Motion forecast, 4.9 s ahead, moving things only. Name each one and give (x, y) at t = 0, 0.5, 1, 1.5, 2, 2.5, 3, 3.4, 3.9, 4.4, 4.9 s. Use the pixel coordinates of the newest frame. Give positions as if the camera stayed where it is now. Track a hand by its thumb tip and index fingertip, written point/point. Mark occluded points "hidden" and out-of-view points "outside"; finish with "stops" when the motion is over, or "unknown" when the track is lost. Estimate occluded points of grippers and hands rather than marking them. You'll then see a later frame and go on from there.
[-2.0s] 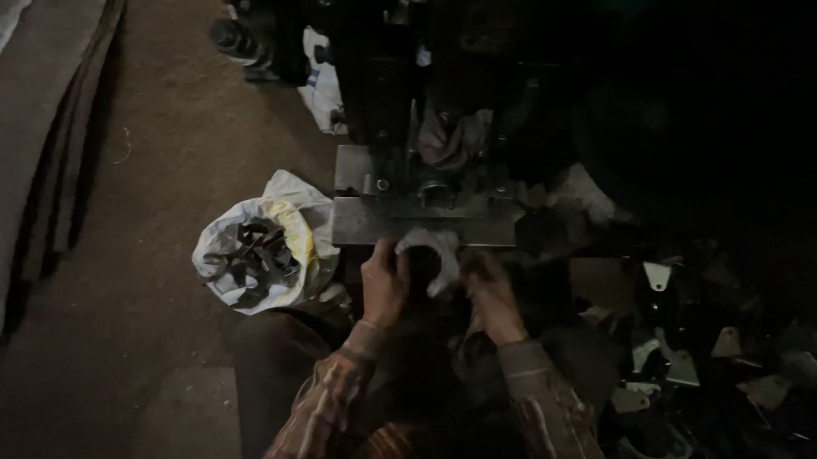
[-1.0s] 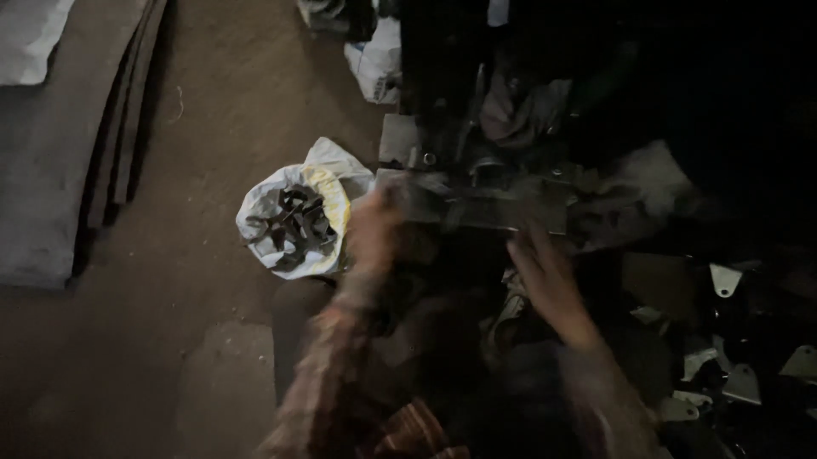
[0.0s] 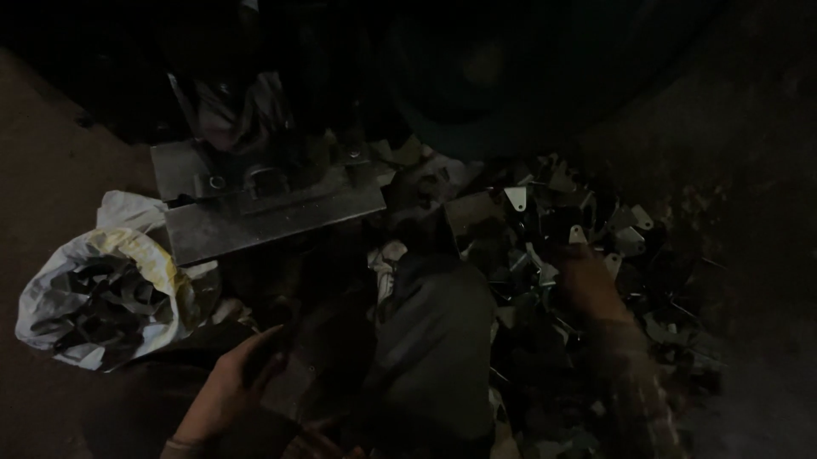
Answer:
U-shaped metal bracket: hidden (544, 254) (406, 230) (299, 195) (286, 191) (116, 286) hidden hidden hidden hidden hidden
U-shaped metal bracket: hidden hidden hidden hidden hidden hidden (515, 208) (309, 207) (285, 188) (115, 262) hidden
left hand: (278, 367)/(283, 327) (274, 360)/(274, 333) (343, 323)/(315, 266) (286, 221)/(250, 193) (273, 209)/(237, 181) (127, 288)/(61, 267) (310, 309)/(306, 275) (298, 245)/(269, 217) (273, 218)/(238, 185) (95, 272)/(88, 277) (291, 289)/(289, 259)
right hand: (555, 282)/(553, 268) (584, 281)/(578, 266) (426, 244)/(432, 210) (316, 227)/(332, 194) (301, 214)/(320, 187) (543, 240)/(539, 222) (545, 201)/(553, 189) (339, 218)/(355, 198) (307, 209)/(319, 175) (505, 235)/(509, 224) (513, 235)/(512, 234)

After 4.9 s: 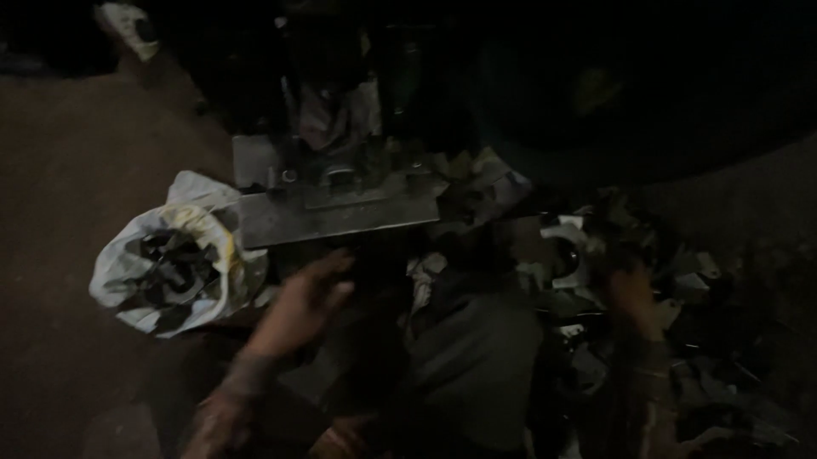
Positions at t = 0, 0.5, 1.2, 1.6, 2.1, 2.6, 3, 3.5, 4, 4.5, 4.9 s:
U-shaped metal bracket: (571, 249) (334, 205) (287, 211) (175, 251) hidden hidden hidden hidden hidden hidden hidden
U-shaped metal bracket: hidden hidden hidden hidden (591, 288) (499, 262) (354, 219) (354, 197) (176, 246) hidden hidden
left hand: (346, 288)/(347, 259) (313, 224)/(302, 201) (261, 242)/(262, 222) (186, 265)/(156, 240) (312, 299)/(310, 270) (433, 325)/(422, 263) (343, 264)/(309, 224) (337, 228)/(310, 186) (180, 255)/(157, 247) (288, 292)/(283, 258) (311, 291)/(312, 258)
right hand: (567, 265)/(566, 265) (364, 233)/(378, 208) (366, 250)/(376, 207) (600, 279)/(597, 267) (591, 274)/(600, 282) (547, 239)/(533, 221) (388, 234)/(390, 216) (374, 231)/(392, 206) (542, 270)/(545, 256) (568, 305)/(566, 287) (582, 298)/(580, 290)

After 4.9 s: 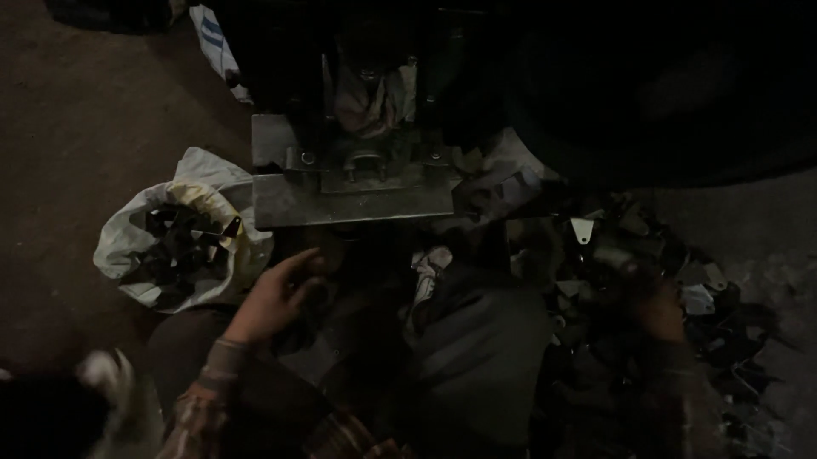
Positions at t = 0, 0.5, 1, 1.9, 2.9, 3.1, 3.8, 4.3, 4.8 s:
U-shaped metal bracket: (618, 259) (359, 231) (347, 187) hidden hidden hidden hidden hidden hidden
U-shaped metal bracket: hidden hidden hidden (532, 247) (348, 191) (268, 222) hidden hidden hidden
U-shaped metal bracket: hidden hidden hidden hidden hidden hidden hidden (390, 267) (345, 191)
left hand: (315, 284)/(317, 249) (336, 240)/(332, 213) (324, 206)/(301, 169) (297, 273)/(294, 245) (325, 213)/(307, 181) (229, 250)/(231, 229) (296, 277)/(296, 249) (356, 267)/(365, 232) (322, 217)/(300, 181)
right hand: (587, 304)/(584, 295) (371, 224)/(384, 203) (362, 215)/(382, 183) (537, 246)/(533, 241) (365, 219)/(376, 200) (417, 265)/(424, 224) (584, 298)/(587, 288) (390, 260)/(383, 242) (361, 224)/(388, 196)

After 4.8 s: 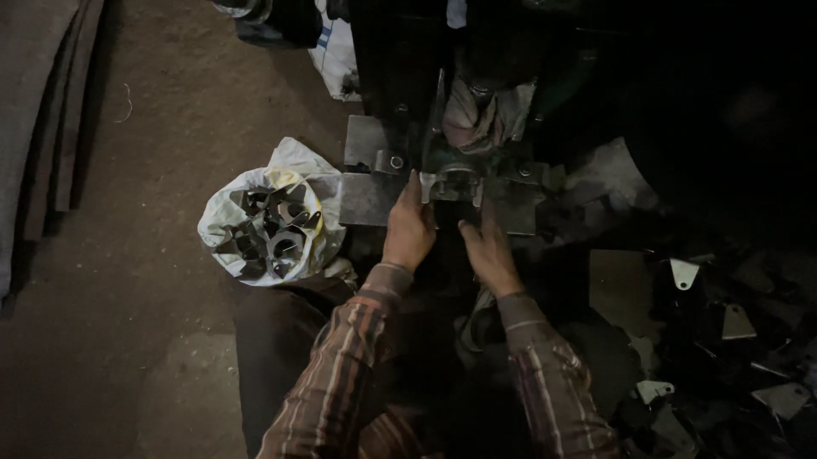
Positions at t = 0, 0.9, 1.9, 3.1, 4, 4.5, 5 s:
U-shaped metal bracket: (452, 184) (322, 207) hidden hidden hidden hidden hidden
U-shaped metal bracket: hidden hidden (448, 225) (276, 200) hidden hidden hidden
U-shaped metal bracket: hidden hidden hidden hidden (438, 175) (384, 196) hidden
left hand: (425, 206)/(413, 168) (343, 226)/(328, 193) (421, 243)/(417, 217) (278, 209)/(257, 190) (413, 204)/(400, 164) (348, 207)/(347, 196) (325, 220)/(315, 195)
right hand: (461, 219)/(489, 196) (648, 362)/(653, 353) (489, 245)/(472, 238) (627, 326)/(635, 322) (451, 212)/(464, 220) (458, 229)/(473, 195) (617, 328)/(622, 333)

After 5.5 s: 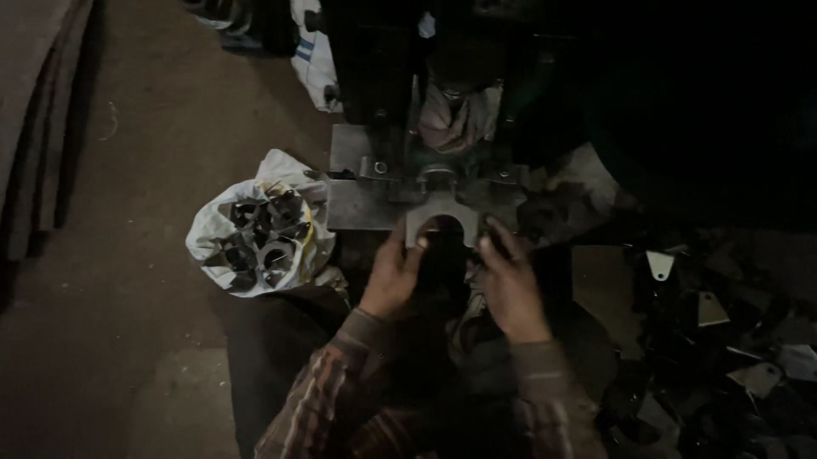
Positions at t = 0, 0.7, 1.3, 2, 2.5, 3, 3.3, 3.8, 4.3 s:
white and yellow sack of metal parts: (254, 236) (254, 236) (238, 248) (242, 251) (241, 252) (246, 241) (212, 208) (247, 203) (247, 202)
U-shaped metal bracket: (442, 214) (425, 193) hidden hidden hidden hidden hidden hidden hidden
left hand: (428, 240)/(418, 211) (395, 197)/(383, 173) (204, 284)/(203, 287) (197, 302)/(184, 305) (215, 298)/(220, 312) (201, 274)/(197, 272) (163, 261)/(166, 267) (220, 249)/(208, 254) (199, 249)/(190, 257)
right hand: (488, 240)/(483, 218) (459, 212)/(457, 202) (324, 296)/(326, 290) (303, 207)/(306, 211) (269, 214)/(278, 210) (297, 223)/(296, 224) (277, 171)/(283, 162) (293, 190)/(310, 169) (297, 182)/(303, 166)

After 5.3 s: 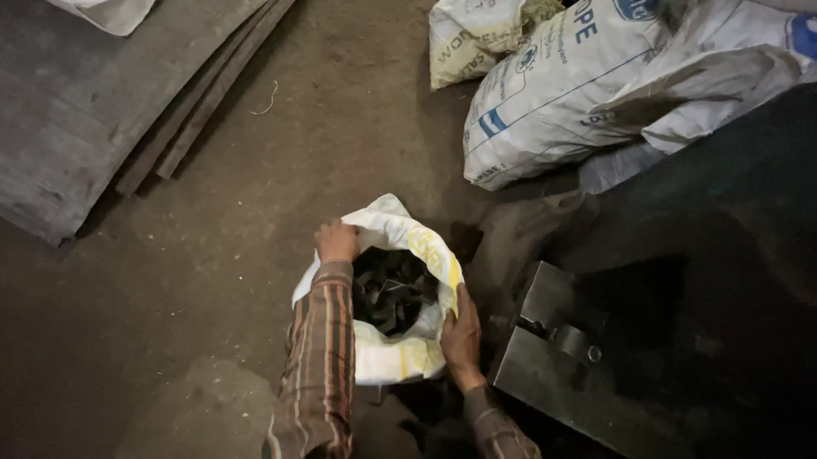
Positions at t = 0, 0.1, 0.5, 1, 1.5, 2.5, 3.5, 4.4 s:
white and yellow sack of metal parts: (383, 293) (389, 287) (380, 280) (396, 295) (398, 326) stops
left hand: (355, 236)/(356, 230) (349, 222)/(354, 217) (364, 294)/(368, 264) (394, 397)/(411, 371) outside outside outside outside
right hand: (451, 310)/(464, 283) (456, 314)/(465, 286) (458, 306)/(472, 282) outside/(461, 455) outside outside outside outside

